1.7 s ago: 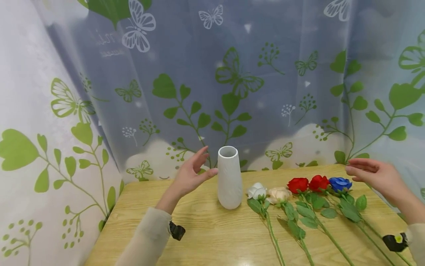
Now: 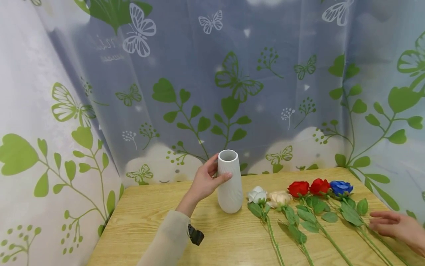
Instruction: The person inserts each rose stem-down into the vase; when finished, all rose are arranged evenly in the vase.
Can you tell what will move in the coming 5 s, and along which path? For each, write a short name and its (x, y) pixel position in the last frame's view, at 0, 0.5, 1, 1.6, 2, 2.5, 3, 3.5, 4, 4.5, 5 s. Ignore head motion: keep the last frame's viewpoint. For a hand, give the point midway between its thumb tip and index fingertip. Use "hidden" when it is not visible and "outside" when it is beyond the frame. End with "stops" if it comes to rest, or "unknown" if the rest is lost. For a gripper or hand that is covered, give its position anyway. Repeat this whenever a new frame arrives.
blue rose: (341, 188) (341, 188) (347, 188) (343, 163) (340, 144) (332, 136) (333, 127) (329, 119) (318, 110) (278, 100) (255, 103)
right hand: (360, 216) (357, 219) (359, 219) (356, 194) (337, 176) (317, 159) (301, 143) (289, 131) (273, 128) (247, 133) (237, 140)

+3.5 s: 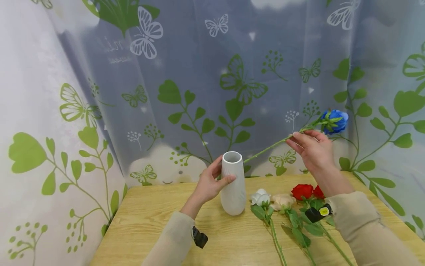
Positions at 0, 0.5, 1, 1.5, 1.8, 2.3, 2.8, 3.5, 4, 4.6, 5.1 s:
blue rose: (334, 122) (323, 112) (283, 103) (260, 105) (257, 115) (242, 133) (237, 142) stops
red rose: (319, 192) (319, 192) (319, 192) (319, 192) (319, 192) (319, 192) (319, 192) (319, 192) (319, 192) (319, 192) (330, 191)
right hand: (294, 133) (277, 130) (251, 135) (241, 142) (240, 144) (245, 147) (276, 152) (328, 173) (346, 190) (349, 206) (350, 212)

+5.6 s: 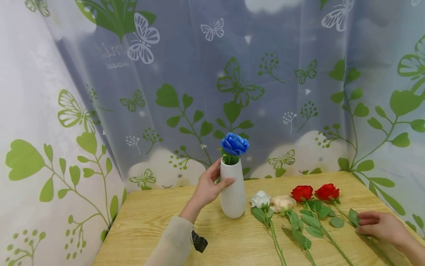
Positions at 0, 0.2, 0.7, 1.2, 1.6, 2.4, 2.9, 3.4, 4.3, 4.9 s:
red rose: (327, 193) (327, 193) (330, 191) (330, 184) (324, 168) (331, 144) (340, 131) (342, 118) (363, 105) (355, 103)
right hand: (348, 219) (347, 219) (347, 219) (346, 211) (338, 195) (325, 177) (324, 166) (315, 153) (304, 129) (293, 127)

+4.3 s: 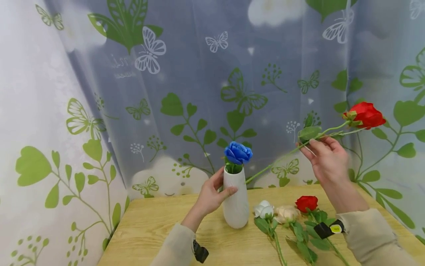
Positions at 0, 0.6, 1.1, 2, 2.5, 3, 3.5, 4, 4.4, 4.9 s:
red rose: (366, 116) (359, 114) (339, 113) (284, 117) (270, 115) (263, 125) (262, 136) (253, 137) (251, 139) (249, 140)
right hand: (307, 138) (296, 136) (281, 139) (250, 151) (246, 152) (241, 159) (243, 161) (241, 157) (239, 161) (254, 171)

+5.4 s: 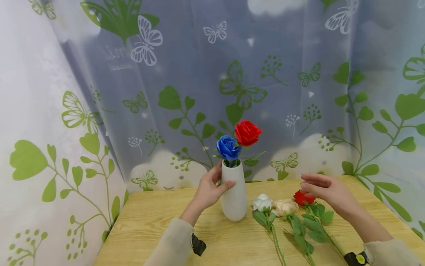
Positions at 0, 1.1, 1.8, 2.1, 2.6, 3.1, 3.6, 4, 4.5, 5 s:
red rose: (304, 198) (304, 198) (304, 198) (304, 197) (301, 195) (310, 171) (314, 161) (322, 151) (359, 151) (365, 141)
right hand: (296, 179) (327, 220) (324, 228) (320, 231) (318, 229) (319, 210) (311, 197) (302, 183) (305, 166) (299, 147)

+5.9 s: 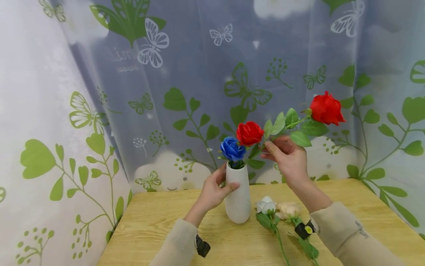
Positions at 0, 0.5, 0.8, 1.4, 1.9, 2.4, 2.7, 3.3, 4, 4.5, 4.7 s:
red rose: (327, 109) (297, 115) (289, 113) (264, 114) (269, 115) (276, 117) (265, 120) (255, 136) stops
right hand: (266, 143) (252, 152) (249, 153) (243, 155) (246, 153) (251, 147) (246, 152) (243, 164) (260, 170) (285, 182) (291, 189)

